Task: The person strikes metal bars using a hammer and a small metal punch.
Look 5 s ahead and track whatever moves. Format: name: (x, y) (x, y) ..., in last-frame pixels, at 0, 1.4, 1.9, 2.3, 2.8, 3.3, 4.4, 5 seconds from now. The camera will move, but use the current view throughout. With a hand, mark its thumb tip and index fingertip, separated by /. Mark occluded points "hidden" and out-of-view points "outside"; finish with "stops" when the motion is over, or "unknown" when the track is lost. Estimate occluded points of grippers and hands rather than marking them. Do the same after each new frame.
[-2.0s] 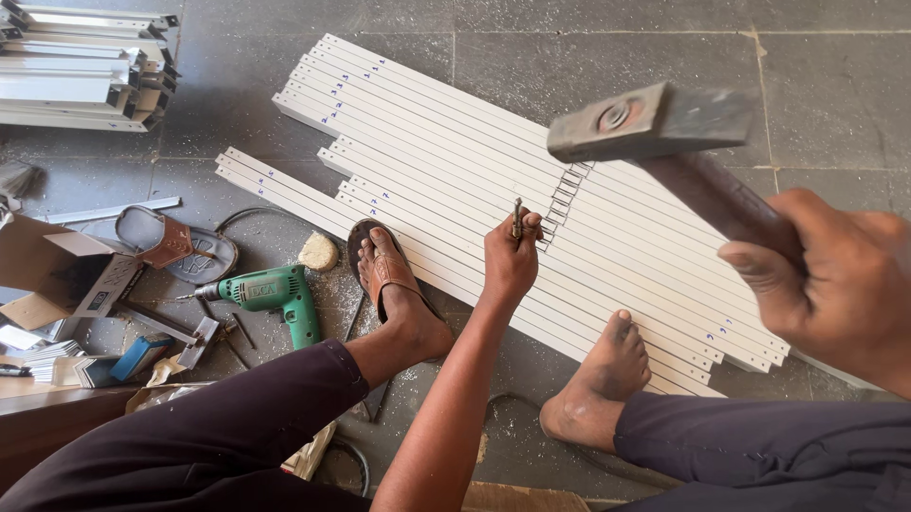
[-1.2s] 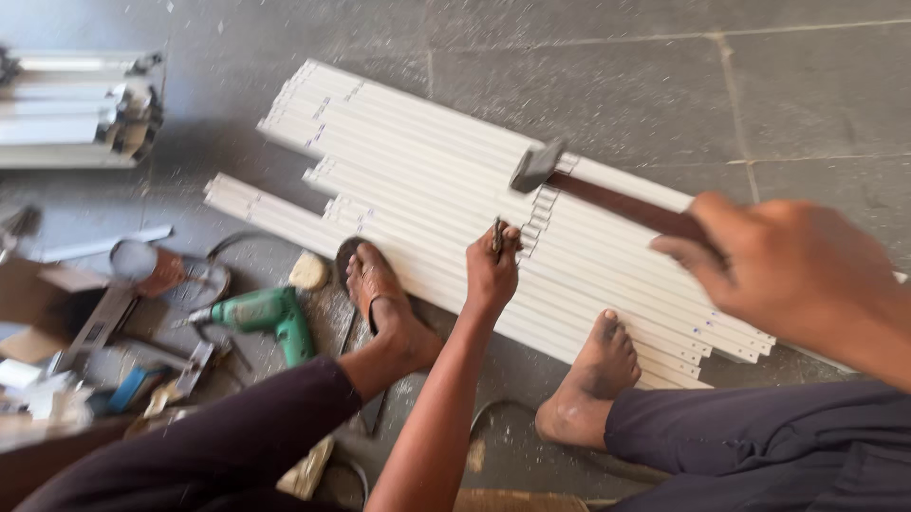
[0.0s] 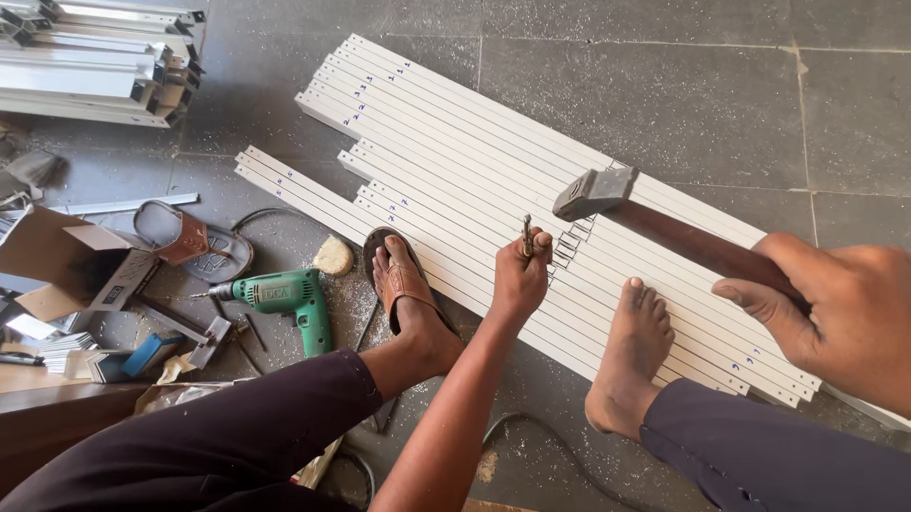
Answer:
wooden-handled hammer: (666, 232) (666, 228) (688, 225) (879, 179) (696, 215) (696, 213) (690, 222) (652, 242)
small metal punch: (527, 238) (530, 231) (537, 228) (552, 234) (544, 228) (546, 230) (548, 236) (555, 245)
left hand: (551, 233)/(545, 260) (554, 217)/(550, 247) (563, 214)/(554, 246) (570, 220)/(562, 249) (567, 216)/(553, 251) (568, 217)/(556, 251) (567, 224)/(559, 249) (570, 236)/(560, 260)
right hand: (710, 302)/(745, 290) (699, 290)/(750, 292) (711, 294)/(752, 290) (699, 285)/(745, 286) (722, 283)/(769, 299) (724, 288)/(768, 301) (726, 290)/(767, 296) (714, 298)/(761, 303)

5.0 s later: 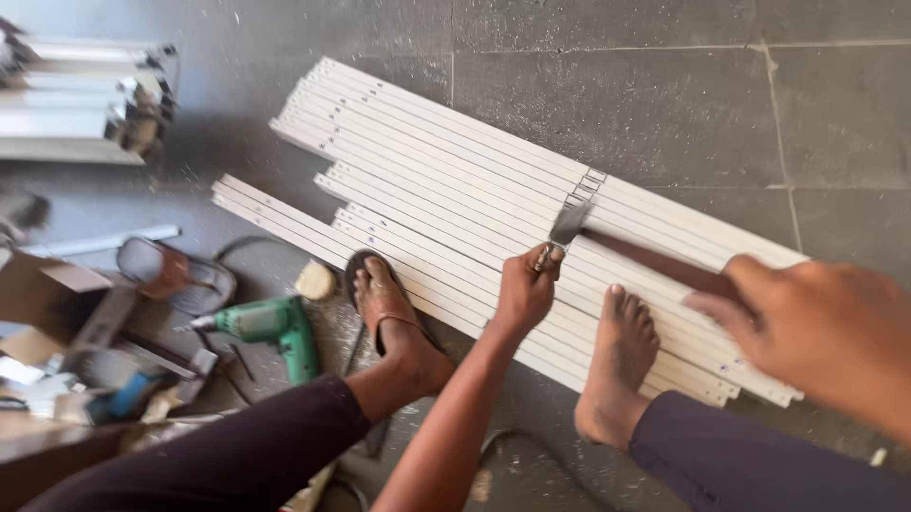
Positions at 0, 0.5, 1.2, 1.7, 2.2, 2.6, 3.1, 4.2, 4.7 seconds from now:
wooden-handled hammer: (641, 256) (703, 238) (706, 234) (637, 255) (698, 222) (699, 220) (689, 237) (805, 191) (767, 189)
small metal punch: (542, 259) (523, 235) (525, 241) (532, 253) (510, 224) (532, 215) (543, 239) (566, 219) (579, 230)
left hand: (557, 249)/(548, 274) (549, 218)/(543, 250) (550, 225)/(542, 261) (556, 236)/(545, 270) (532, 211)/(526, 259) (554, 202)/(533, 251) (567, 220)/(549, 262) (583, 207)/(558, 254) (600, 217)/(564, 260)
right hand: (708, 314)/(756, 317) (733, 316)/(779, 336) (738, 315)/(775, 331) (701, 314)/(758, 318) (724, 303)/(766, 326) (722, 305)/(763, 323) (725, 311)/(777, 324) (769, 280)/(811, 290) (734, 313)/(781, 323)

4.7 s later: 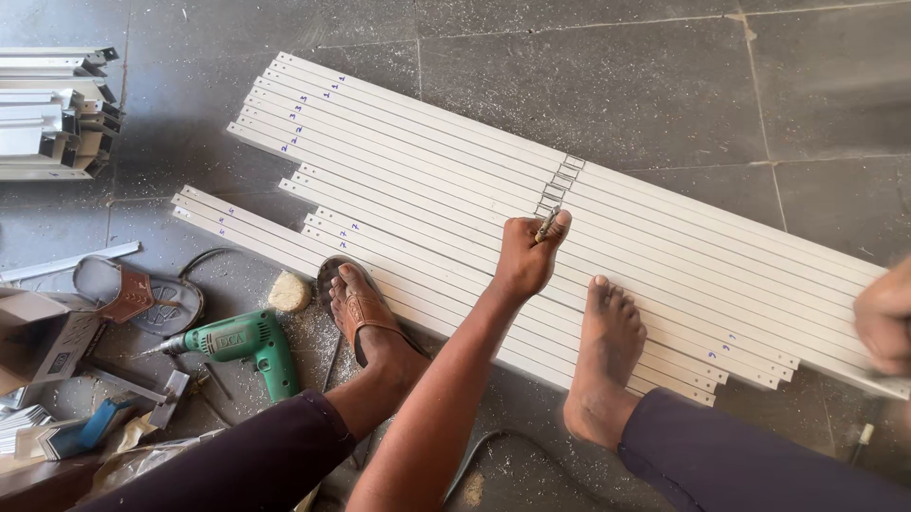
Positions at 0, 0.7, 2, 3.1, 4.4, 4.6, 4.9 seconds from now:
wooden-handled hammer: (725, 178) (685, 177) (718, 184) (711, 178) (713, 200) (706, 200) (705, 206)
small metal punch: (545, 226) (546, 214) (531, 187) (544, 194) (529, 211) (524, 211) (461, 195)
left hand: (565, 212)/(533, 257) (564, 202)/(536, 245) (556, 173)/(529, 224) (568, 179)/(540, 226) (559, 192)/(530, 237) (551, 199)/(526, 234) (473, 164)/(473, 205)
right hand: (699, 303)/(744, 310) (715, 257)/(776, 273) (741, 274)/(775, 294) (743, 264)/(787, 277) (745, 278)/(791, 295) (723, 280)/(763, 300) (726, 283)/(758, 302)

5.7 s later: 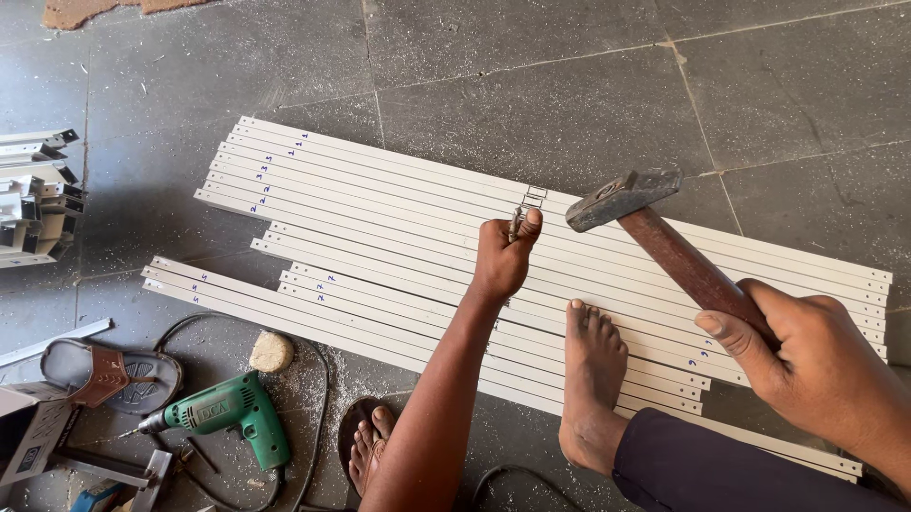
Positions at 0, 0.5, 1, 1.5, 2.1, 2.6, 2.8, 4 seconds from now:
wooden-handled hammer: (675, 253) (907, 223) (823, 242) (743, 237) (694, 222) (640, 238) (651, 233) (696, 272)
small metal punch: (515, 225) (541, 234) (529, 227) (512, 216) (523, 221) (539, 227) (545, 229) (525, 199)
left hand: (540, 209)/(515, 256) (565, 218)/(537, 264) (555, 211)/(531, 254) (540, 195)/(515, 243) (551, 202)/(520, 249) (571, 210)/(550, 255) (575, 213)/(545, 259) (553, 174)/(523, 228)
right hand: (699, 327)/(740, 345) (734, 299)/(760, 299) (849, 344)/(880, 371) (782, 320)/(828, 345) (736, 299)/(781, 323) (703, 310)/(753, 315) (718, 294)/(758, 298) (744, 348)/(785, 368)

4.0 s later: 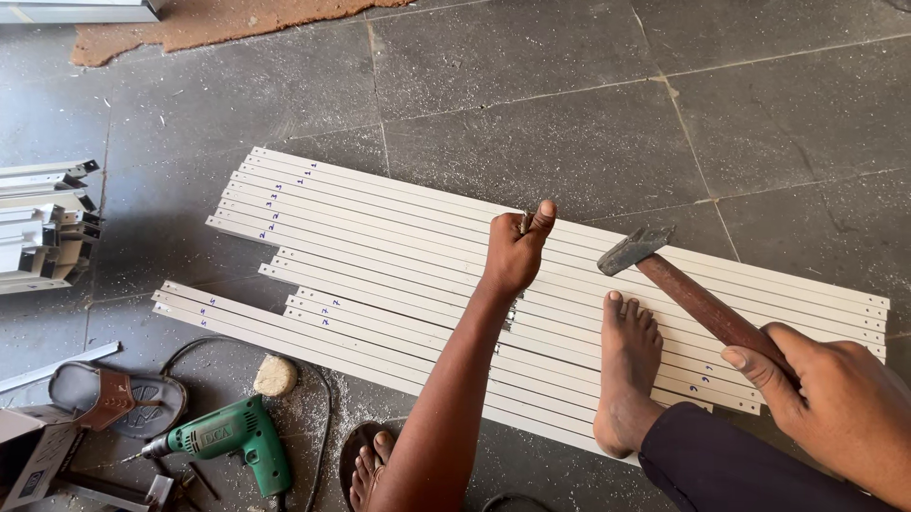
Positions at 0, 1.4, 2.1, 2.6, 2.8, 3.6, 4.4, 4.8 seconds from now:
wooden-handled hammer: (686, 293) (730, 258) (643, 254) (716, 265) (701, 262) (779, 236) (716, 248) (645, 239)
small metal punch: (525, 223) (535, 234) (541, 242) (542, 239) (546, 241) (540, 241) (535, 217) (529, 224)
left hand: (552, 200)/(524, 250) (564, 223)/(532, 260) (574, 224)/(550, 263) (569, 229)/(545, 262) (574, 232)/(541, 267) (568, 230)/(535, 264) (567, 201)/(535, 244) (563, 208)/(543, 246)
right hand: (733, 365)/(772, 385) (754, 329)/(798, 350) (700, 320)/(741, 327) (750, 342)/(796, 355) (753, 344)/(795, 363) (785, 322)/(814, 341) (749, 322)/(790, 347) (688, 304)/(730, 318)

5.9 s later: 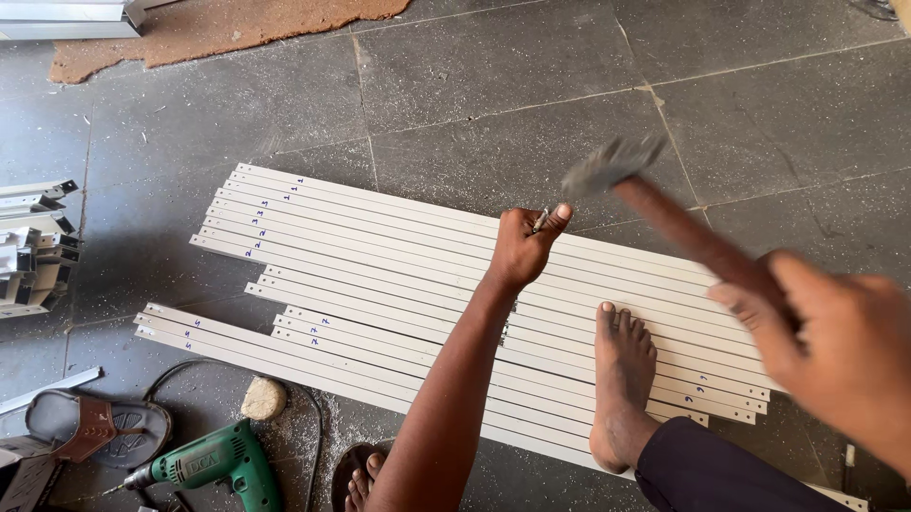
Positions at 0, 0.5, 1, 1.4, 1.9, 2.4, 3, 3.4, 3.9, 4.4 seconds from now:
wooden-handled hammer: (673, 220) (764, 247) (744, 288) (725, 283) outside (759, 262) (741, 215) (749, 214) (747, 254) (829, 204)
small metal punch: (539, 222) (533, 216) (524, 217) (519, 221) (536, 225) (527, 212) (540, 210) (539, 211) (539, 210) (526, 219)
left hand: (570, 206)/(536, 249) (562, 201)/(529, 239) (550, 209)/(528, 250) (546, 208)/(524, 249) (559, 213)/(532, 255) (557, 195)/(538, 235) (568, 194)/(542, 239) (566, 197)/(546, 233) (567, 194)/(541, 238) (553, 202)/(532, 242)
right hand: (727, 304)/(769, 319) (795, 326)/(834, 349) (787, 369)/(827, 391) (768, 366)/(813, 390) (746, 297)/(773, 315) (777, 339)/(821, 367) (774, 308)/(809, 326) (777, 284)/(826, 305) (775, 335)/(818, 358) (818, 297)/(845, 323)

